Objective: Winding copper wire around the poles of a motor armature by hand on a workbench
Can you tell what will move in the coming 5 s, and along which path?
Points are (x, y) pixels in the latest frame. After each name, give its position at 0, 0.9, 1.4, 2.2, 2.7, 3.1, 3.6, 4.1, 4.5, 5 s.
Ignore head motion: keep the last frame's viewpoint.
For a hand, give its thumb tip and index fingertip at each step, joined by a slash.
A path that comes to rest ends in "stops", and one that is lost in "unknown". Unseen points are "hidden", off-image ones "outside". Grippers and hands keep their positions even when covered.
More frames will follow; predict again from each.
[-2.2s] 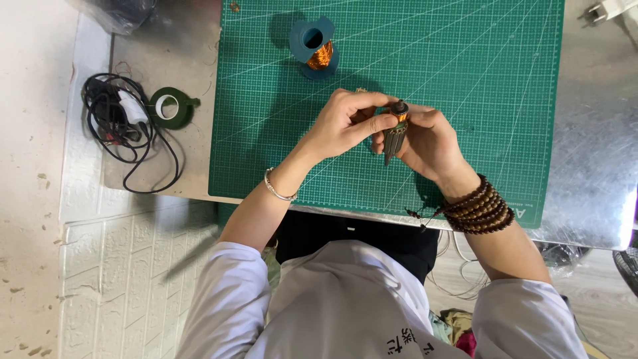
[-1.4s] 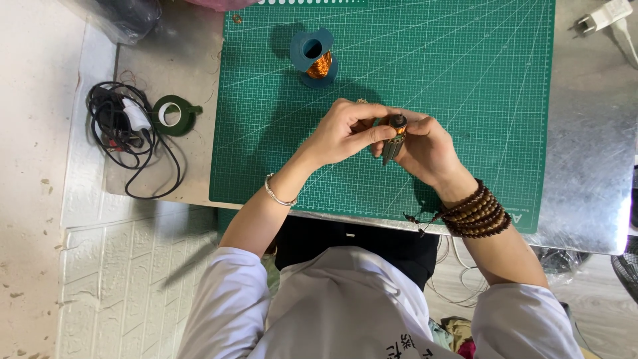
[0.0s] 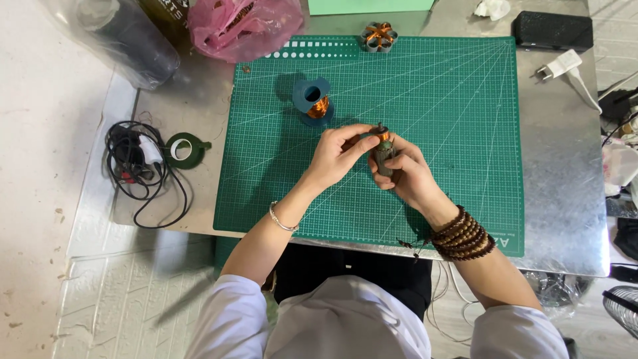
left hand: (380, 137)/(385, 128) (381, 142)/(385, 131) (379, 142)/(387, 131) (375, 141)/(382, 140) (375, 141)/(382, 145) (381, 144)/(388, 140) (376, 143)/(382, 144) (374, 144)/(378, 147) (376, 142)/(379, 143) (376, 141)/(382, 143)
right hand: (385, 164)/(370, 146) (378, 158)/(372, 150) (382, 159)/(372, 148) (390, 161)/(369, 146) (395, 162)/(372, 153) (401, 164)/(372, 162) (395, 164)/(372, 154) (393, 162)/(372, 152) (395, 161)/(371, 155) (397, 161)/(372, 158)

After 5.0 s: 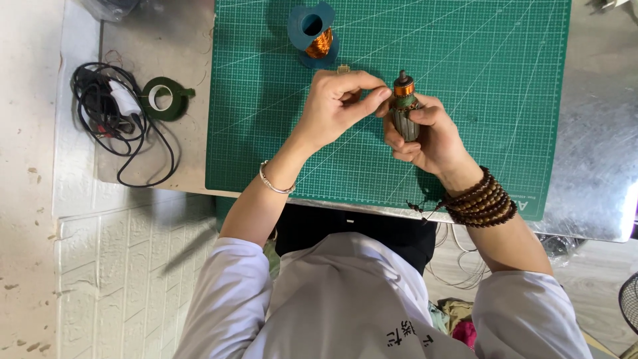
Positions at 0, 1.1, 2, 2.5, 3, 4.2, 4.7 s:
motor armature with copper windings: (405, 108) (405, 114) (406, 122) (409, 126) (409, 124) (409, 118) (408, 118)
left hand: (389, 90)/(396, 93) (395, 102)/(407, 89) (397, 104)/(414, 93) (405, 114)/(420, 107) (401, 110)/(417, 100) (391, 122)/(393, 117) (389, 120)/(393, 115)
right hand: (413, 116)/(381, 111) (416, 123)/(383, 126) (423, 116)/(380, 118) (423, 121)/(386, 122) (424, 122)/(382, 103) (413, 123)/(394, 118) (412, 125)/(392, 117)

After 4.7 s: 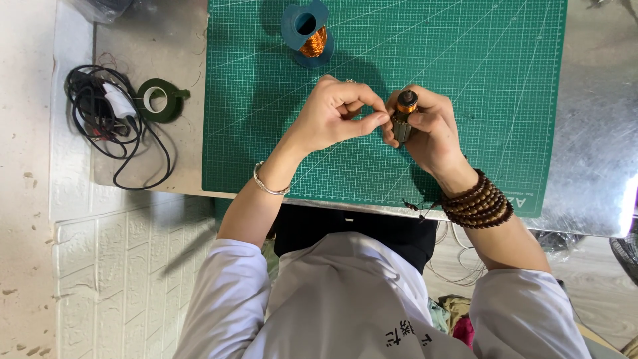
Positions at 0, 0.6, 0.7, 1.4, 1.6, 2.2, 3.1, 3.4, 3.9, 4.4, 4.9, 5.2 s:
motor armature with copper windings: (404, 116) (402, 120) (402, 120) (403, 125) (405, 125) (404, 123) (395, 116) (396, 101) (397, 100) (398, 101) (397, 107) (398, 109)
left hand: (385, 118)/(389, 113) (385, 115)/(388, 109) (385, 116)/(389, 110) (387, 121)/(391, 116) (389, 123)/(393, 118) (388, 117)/(394, 109) (387, 101)/(394, 88) (387, 90)/(387, 75) (381, 95)/(382, 92) (385, 106)/(390, 99) (381, 103)/(385, 97) (381, 103)/(386, 96)
right hand: (408, 123)/(388, 115) (406, 128)/(387, 122) (406, 128)/(387, 124) (410, 128)/(390, 127) (412, 127)/(392, 127) (409, 126)/(387, 127) (403, 101)/(373, 96) (387, 108)/(381, 96) (389, 106)/(383, 97) (388, 108)/(384, 97) (394, 114)/(382, 95) (400, 117)/(390, 94)

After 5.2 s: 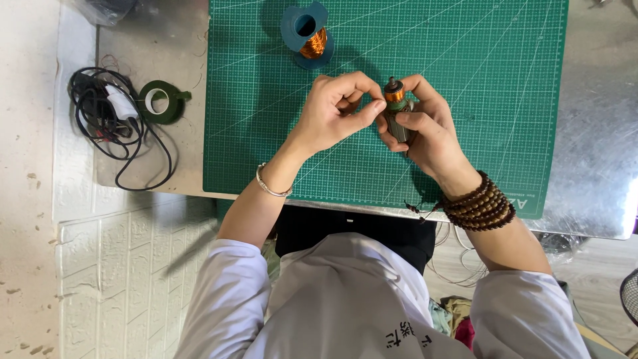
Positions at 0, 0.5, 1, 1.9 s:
motor armature with copper windings: (398, 110) (399, 112) (399, 116) (406, 129)
left hand: (381, 104)/(385, 97) (382, 105)/(387, 98) (383, 106)/(388, 101) (397, 122)/(389, 121)
right hand: (400, 118)/(390, 95) (405, 120)/(394, 100) (405, 116)/(398, 103) (408, 129)/(411, 117)

